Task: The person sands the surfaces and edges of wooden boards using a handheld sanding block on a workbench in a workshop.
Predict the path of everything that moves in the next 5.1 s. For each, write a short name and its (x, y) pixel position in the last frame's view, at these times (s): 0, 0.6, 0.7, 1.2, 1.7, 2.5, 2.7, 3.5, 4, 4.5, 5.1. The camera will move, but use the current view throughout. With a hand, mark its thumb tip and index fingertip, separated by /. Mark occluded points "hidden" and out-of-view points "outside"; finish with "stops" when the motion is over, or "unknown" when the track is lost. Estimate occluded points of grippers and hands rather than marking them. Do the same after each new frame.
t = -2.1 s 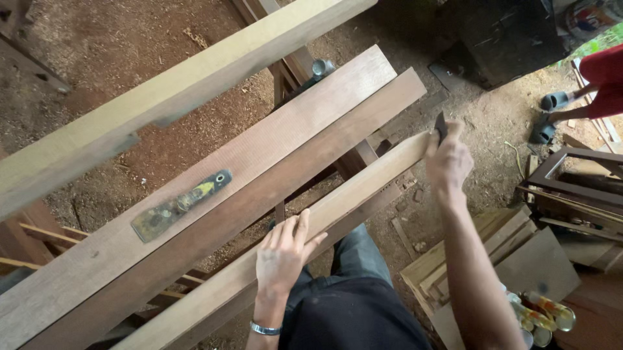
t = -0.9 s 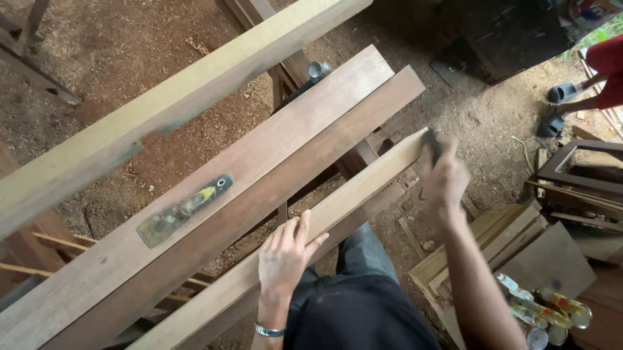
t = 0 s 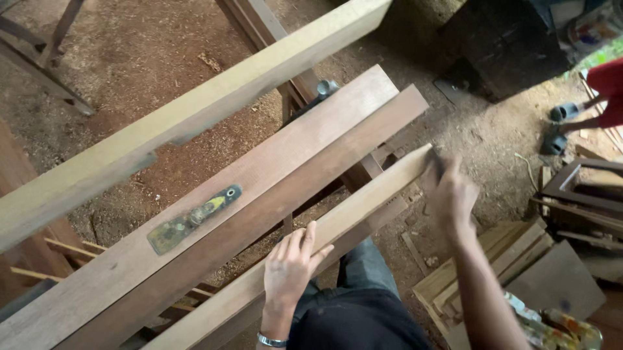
dark sanding block: (436, 165) (471, 200) (466, 195) (476, 188) (497, 162) (444, 154) (423, 192) (335, 229) (297, 283) (280, 281) (311, 247)
long pale wooden board: (284, 259) (284, 259) (284, 259) (284, 259) (284, 259) (284, 259) (284, 259) (284, 259) (241, 285) (237, 289) (243, 267)
left hand: (329, 247)/(310, 223) (332, 245)/(312, 221) (331, 245)/(311, 222) (387, 231)/(377, 200) (436, 175)/(429, 145) (452, 176)/(423, 156) (455, 185)/(419, 174) (352, 241)/(349, 220) (316, 285)/(292, 275) (298, 272)/(289, 262) (332, 246)/(317, 235)
right hand: (433, 164)/(446, 162) (471, 196)/(466, 198) (466, 195)/(462, 195) (480, 182)/(469, 185) (502, 158)/(493, 161) (446, 140)/(435, 161) (421, 180)/(404, 186) (394, 186)/(388, 178) (379, 189)/(375, 181) (372, 192)/(370, 181) (366, 164)/(361, 154)

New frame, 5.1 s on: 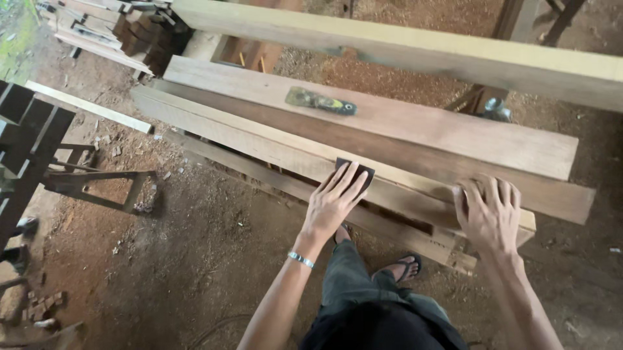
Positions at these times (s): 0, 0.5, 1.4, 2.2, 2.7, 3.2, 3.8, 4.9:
dark sanding block: (354, 174) (342, 179) (222, 138) (334, 143) (409, 185) (348, 194) (318, 222) (301, 218)
long pale wooden board: (316, 162) (303, 160) (259, 151) (290, 150) (312, 152) (309, 158) (312, 153) (299, 177)
left hand: (364, 192)/(365, 173) (350, 198)/(357, 179) (243, 145)/(241, 129) (355, 158)/(353, 145) (419, 207)/(424, 191) (344, 189)/(347, 180) (314, 217)/(316, 209) (298, 210)/(299, 199)
right hand: (456, 189)/(464, 182) (458, 177)/(471, 170) (455, 164)/(448, 174) (472, 168)/(466, 178) (481, 173)/(473, 179) (416, 209)/(432, 174) (391, 186)/(377, 152) (369, 227)/(367, 184)

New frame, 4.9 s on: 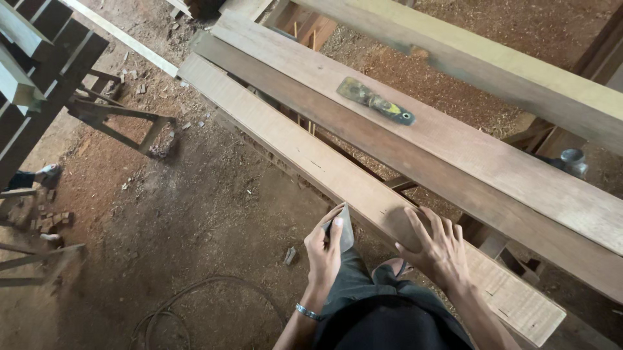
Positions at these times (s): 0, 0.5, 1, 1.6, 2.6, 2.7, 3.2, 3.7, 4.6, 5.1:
dark sanding block: (339, 227) (387, 231) (393, 233) (397, 195) (408, 216) (402, 212) (369, 198) (355, 191) (349, 178) (359, 175)
left hand: (338, 218)/(340, 207) (402, 249)/(409, 234) (405, 252)/(414, 232) (409, 210)/(420, 206) (411, 230)/(425, 224) (405, 233)/(418, 221) (386, 215)/(385, 196) (371, 205)/(370, 186) (360, 193)/(362, 175) (375, 188)/(376, 177)
right hand: (400, 250)/(410, 207) (418, 249)/(432, 213) (499, 266)/(517, 247) (503, 262)/(516, 247) (502, 264)/(515, 251) (503, 266)/(515, 251) (497, 265)/(507, 250) (494, 265)/(505, 249) (496, 264)/(506, 252) (491, 264)/(499, 252)

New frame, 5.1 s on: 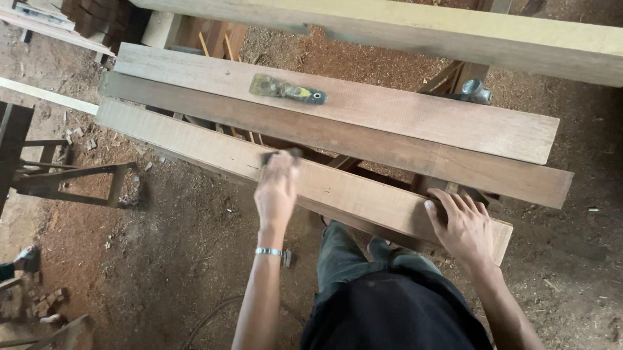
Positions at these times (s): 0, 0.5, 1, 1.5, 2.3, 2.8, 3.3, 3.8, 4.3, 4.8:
dark sanding block: (280, 160) (260, 161) (276, 158) (263, 163) (261, 160) (199, 153) (161, 143) (109, 140) (134, 152) (144, 145)
left hand: (299, 168)/(298, 157) (277, 164)/(270, 149) (292, 165)/(289, 149) (281, 167)/(274, 152) (282, 175)/(282, 159) (215, 166)/(212, 150) (177, 156)/(170, 140) (122, 137)/(116, 126) (138, 158)/(148, 153) (151, 160)/(156, 150)
right hand: (427, 204)/(434, 191) (426, 205)/(433, 192) (427, 204)/(434, 191) (430, 202)/(437, 191) (404, 178)/(407, 175) (373, 170)/(381, 166) (370, 171)/(375, 167) (374, 170)/(381, 166) (373, 170)/(378, 167) (370, 172)/(374, 169)

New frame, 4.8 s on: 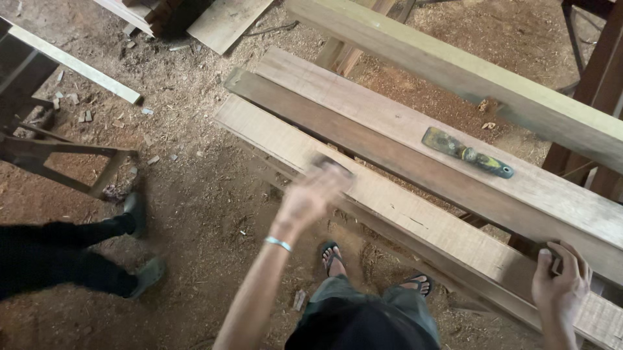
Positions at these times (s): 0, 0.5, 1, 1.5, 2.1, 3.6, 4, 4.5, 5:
dark sanding block: (332, 172) (369, 201) (378, 209) (350, 165) (398, 203) (325, 158) (337, 162) (268, 128) (306, 160)
left hand: (338, 191)/(344, 181) (374, 217)/(382, 206) (392, 221)/(393, 210) (369, 184)/(368, 183) (420, 219)/(415, 214) (337, 169)/(334, 175) (353, 183)/(354, 163) (287, 135)/(282, 123) (316, 178)/(319, 162)
right hand: (546, 257)/(549, 254) (544, 256)/(548, 253) (543, 257)/(547, 255) (541, 252)/(545, 251) (532, 248)/(539, 243) (461, 204)/(470, 187) (449, 195)/(459, 182) (448, 200)/(455, 190) (448, 201)/(455, 191)

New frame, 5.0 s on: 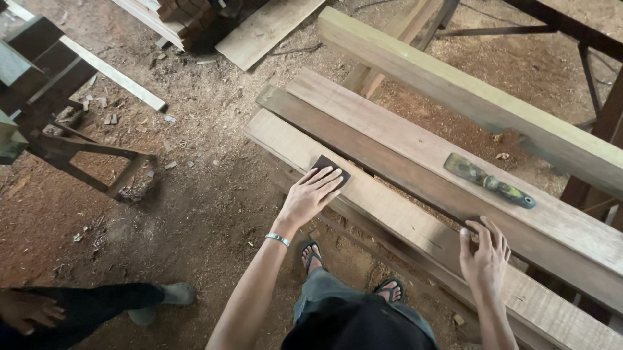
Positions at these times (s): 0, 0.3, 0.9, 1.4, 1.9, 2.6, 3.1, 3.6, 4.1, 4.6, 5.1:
dark sanding block: (330, 173) (324, 176) (304, 160) (330, 178) (348, 202) (335, 187) (353, 207) (313, 165) (282, 150) (271, 153) (298, 159)
left hand: (338, 192)/(342, 177) (338, 186)/(337, 173) (311, 176)/(318, 164) (330, 195)/(341, 190) (350, 219)/(358, 213) (335, 202)/(340, 197) (356, 212)/(359, 211) (324, 170)/(318, 162) (298, 161)/(296, 148) (288, 162)/(286, 152) (311, 174)/(312, 164)
right hand: (464, 231)/(471, 222) (456, 230)/(463, 221) (446, 236)/(455, 225) (440, 237)/(449, 225) stops

